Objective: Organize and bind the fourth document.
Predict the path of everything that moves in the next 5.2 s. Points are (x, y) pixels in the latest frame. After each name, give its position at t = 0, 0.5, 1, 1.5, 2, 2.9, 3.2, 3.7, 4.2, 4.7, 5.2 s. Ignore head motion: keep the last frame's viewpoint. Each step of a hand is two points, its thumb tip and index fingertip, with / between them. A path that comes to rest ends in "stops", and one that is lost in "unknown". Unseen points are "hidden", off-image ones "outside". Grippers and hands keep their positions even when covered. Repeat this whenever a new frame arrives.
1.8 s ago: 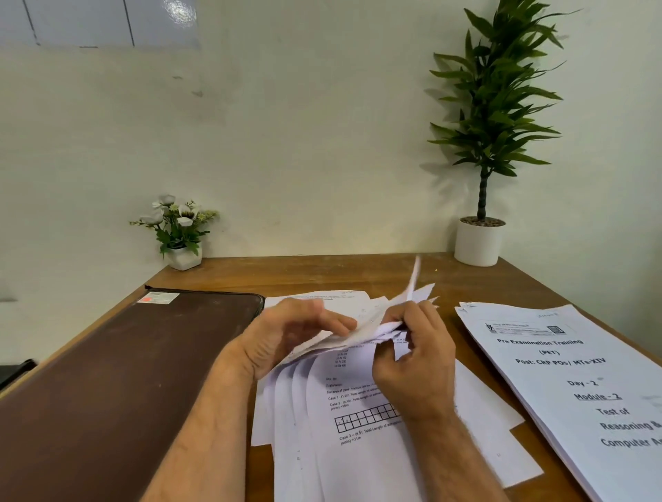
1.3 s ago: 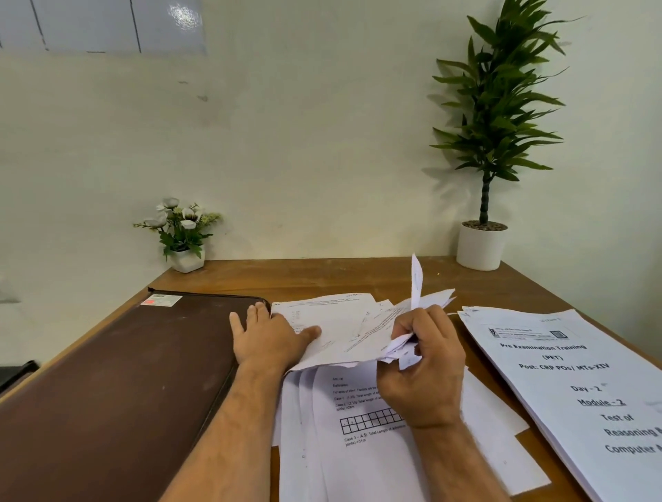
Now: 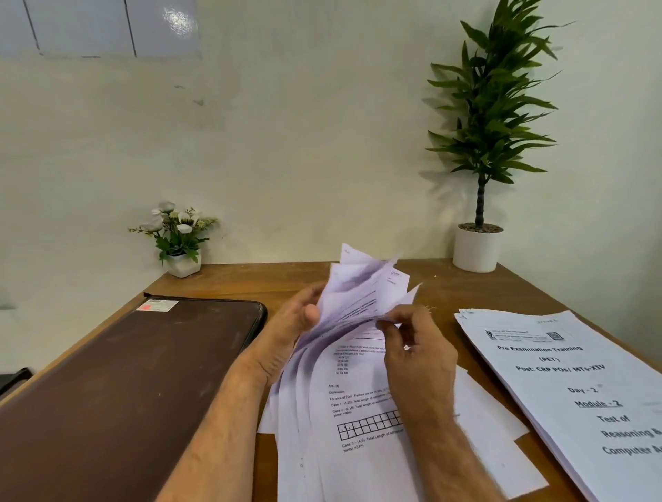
stack of printed exam sheets: (357, 381) (358, 380) (352, 379) (348, 379) (346, 378) (354, 385) (354, 386) (329, 337) (329, 331) (311, 369) (289, 347)
left hand: (337, 310)/(346, 289) (332, 293)/(338, 292) (345, 324)/(330, 285) (315, 302)/(309, 285) (298, 312)/(295, 289) (331, 340)/(310, 338) (325, 323)/(317, 330) (299, 277)/(293, 254) (304, 251)/(306, 268) (233, 298)/(250, 308) (211, 244)/(173, 208)
right hand: (381, 322)/(387, 315) (381, 320)/(380, 306) (362, 333)/(361, 328) (365, 342)/(364, 336) (368, 335)/(372, 314) (365, 345)/(369, 332) (368, 343)/(371, 329) (317, 245)/(312, 249) (313, 215)/(313, 222) (319, 284)/(305, 282) (314, 242)/(297, 234)

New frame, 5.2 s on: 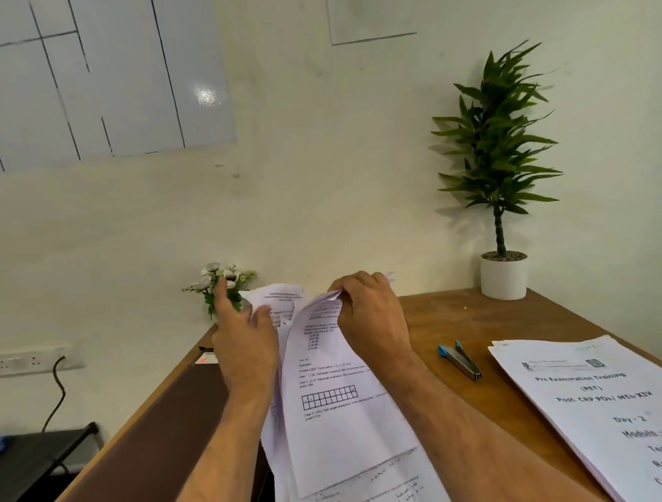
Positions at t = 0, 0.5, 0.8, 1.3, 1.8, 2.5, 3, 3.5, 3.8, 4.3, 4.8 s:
stack of printed exam sheets: (336, 391) (275, 301) (269, 239) (364, 426) (358, 440) (348, 451) (361, 448) (356, 453) (357, 450) (363, 459) (365, 467)
left hand: (263, 305)/(232, 278) (238, 210)/(247, 206) (242, 157)/(235, 144) (317, 328)/(316, 303) (297, 333)/(302, 350) (310, 380)/(313, 375) (295, 363)/(292, 358) (302, 365)/(303, 361) (301, 389)/(320, 383) (300, 378)/(271, 377) (297, 384)/(275, 367)
right hand: (348, 294)/(333, 289) (292, 205)/(281, 199) (269, 121)/(249, 97) (341, 300)/(317, 274) (358, 350)/(362, 344) (350, 374)/(343, 356) (360, 386)/(356, 374) (362, 383)/(359, 373) (369, 368)/(362, 336) (372, 405)/(372, 392) (370, 400)/(367, 393)

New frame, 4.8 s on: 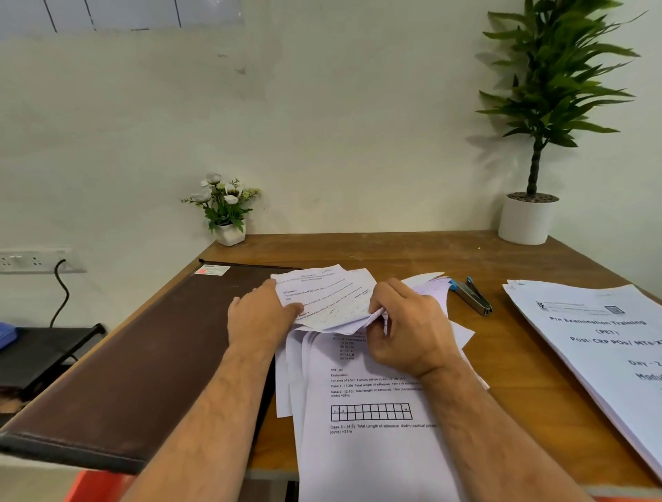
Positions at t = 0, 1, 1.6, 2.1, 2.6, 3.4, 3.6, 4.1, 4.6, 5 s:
stack of printed exam sheets: (362, 381) (363, 373) (365, 373) (365, 372) (366, 375) (366, 367) (369, 374) (370, 366) (360, 334) (359, 330)
left hand: (298, 301)/(276, 283) (323, 277)/(322, 277) (333, 303)/(331, 263) (341, 311)/(340, 315) (344, 318)/(343, 286) (303, 283)/(307, 274) (315, 310)/(317, 310) (315, 280)/(311, 288) (326, 301)/(326, 277) (312, 294)/(309, 270)
right hand: (377, 319)/(374, 312) (374, 299)/(361, 258) (374, 306)/(358, 276) (378, 307)/(363, 285) (373, 327)/(366, 316) (377, 325)/(369, 314) (378, 316)/(374, 308) (377, 311)/(372, 295) (372, 265)/(377, 224) (399, 285)/(426, 256)

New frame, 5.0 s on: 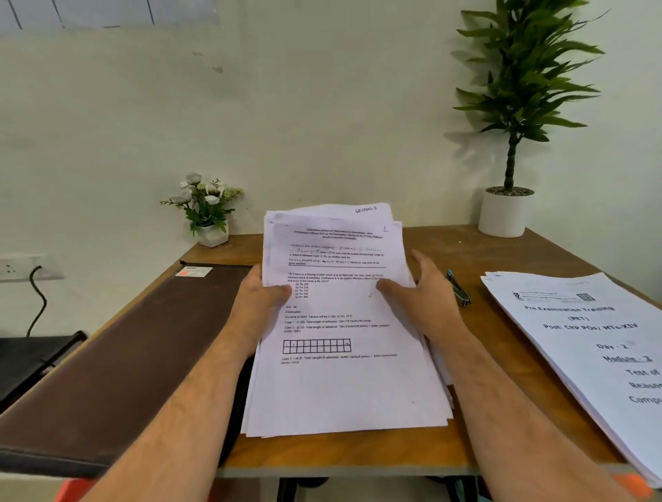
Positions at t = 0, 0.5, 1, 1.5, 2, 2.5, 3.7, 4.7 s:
stack of printed exam sheets: (341, 326) (354, 254) (394, 239) (396, 234) (376, 244) (366, 254) (386, 356) (385, 358)
left hand: (295, 292)/(291, 268) (315, 220)/(311, 214) (369, 244)/(360, 232) (350, 246)/(355, 246) (345, 293)/(346, 281) (341, 311)/(344, 287) (320, 277)/(332, 280) (321, 273)/(332, 270)
right hand: (380, 280)/(407, 251) (393, 238)/(395, 220) (415, 252)/(422, 241) (417, 267)/(431, 260) (402, 306)/(413, 285) (405, 274)/(409, 263) (426, 284)/(421, 284) (432, 290)/(429, 276)

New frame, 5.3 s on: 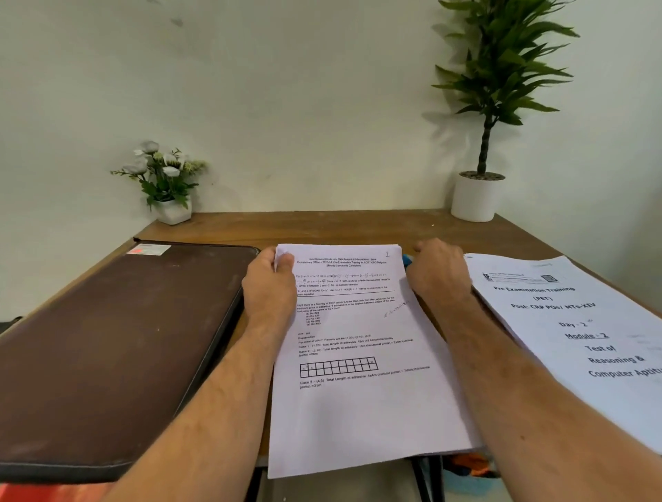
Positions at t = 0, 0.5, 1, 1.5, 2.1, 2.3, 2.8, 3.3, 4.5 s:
small blue and metal stapler: (410, 260) (408, 260) (414, 238) (392, 236) (319, 240) (315, 242) (315, 242) (322, 242) (328, 244)
left hand: (284, 251)/(296, 260) (282, 258)/(298, 259) (285, 257)/(291, 235) (286, 258)/(294, 244) (278, 249)/(286, 259) (278, 247)/(288, 254) (295, 248)/(298, 237) (288, 247)/(291, 242) (303, 244)/(310, 235)
right hand: (428, 264)/(416, 252) (424, 263)/(413, 254) (415, 243)/(420, 226) (394, 244)/(391, 219) (331, 260)/(319, 231) (323, 257)/(315, 245) (329, 253)/(323, 250) (315, 260)/(318, 219) (316, 262)/(318, 225)

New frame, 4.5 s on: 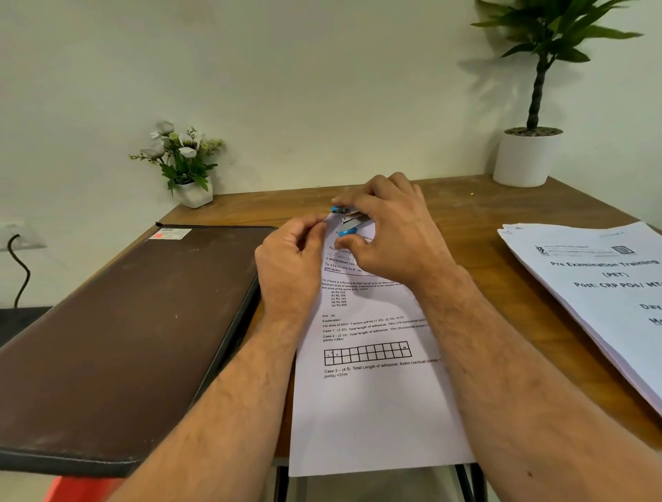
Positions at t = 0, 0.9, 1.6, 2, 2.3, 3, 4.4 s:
small blue and metal stapler: (350, 219) (347, 218) (348, 221) (345, 221) (344, 221) (346, 222) (434, 206)
left hand: (322, 221)/(329, 210) (325, 221)/(323, 216) (328, 221)/(332, 215) (324, 223)/(329, 216) (324, 225)/(326, 218) (327, 225)/(327, 220) (310, 226)/(317, 221)
right hand: (338, 240)/(338, 199) (332, 237)/(334, 199) (336, 239)/(333, 203) (335, 241)/(331, 205) (332, 239)/(330, 206) (332, 240)/(331, 204) (433, 219)/(447, 190)

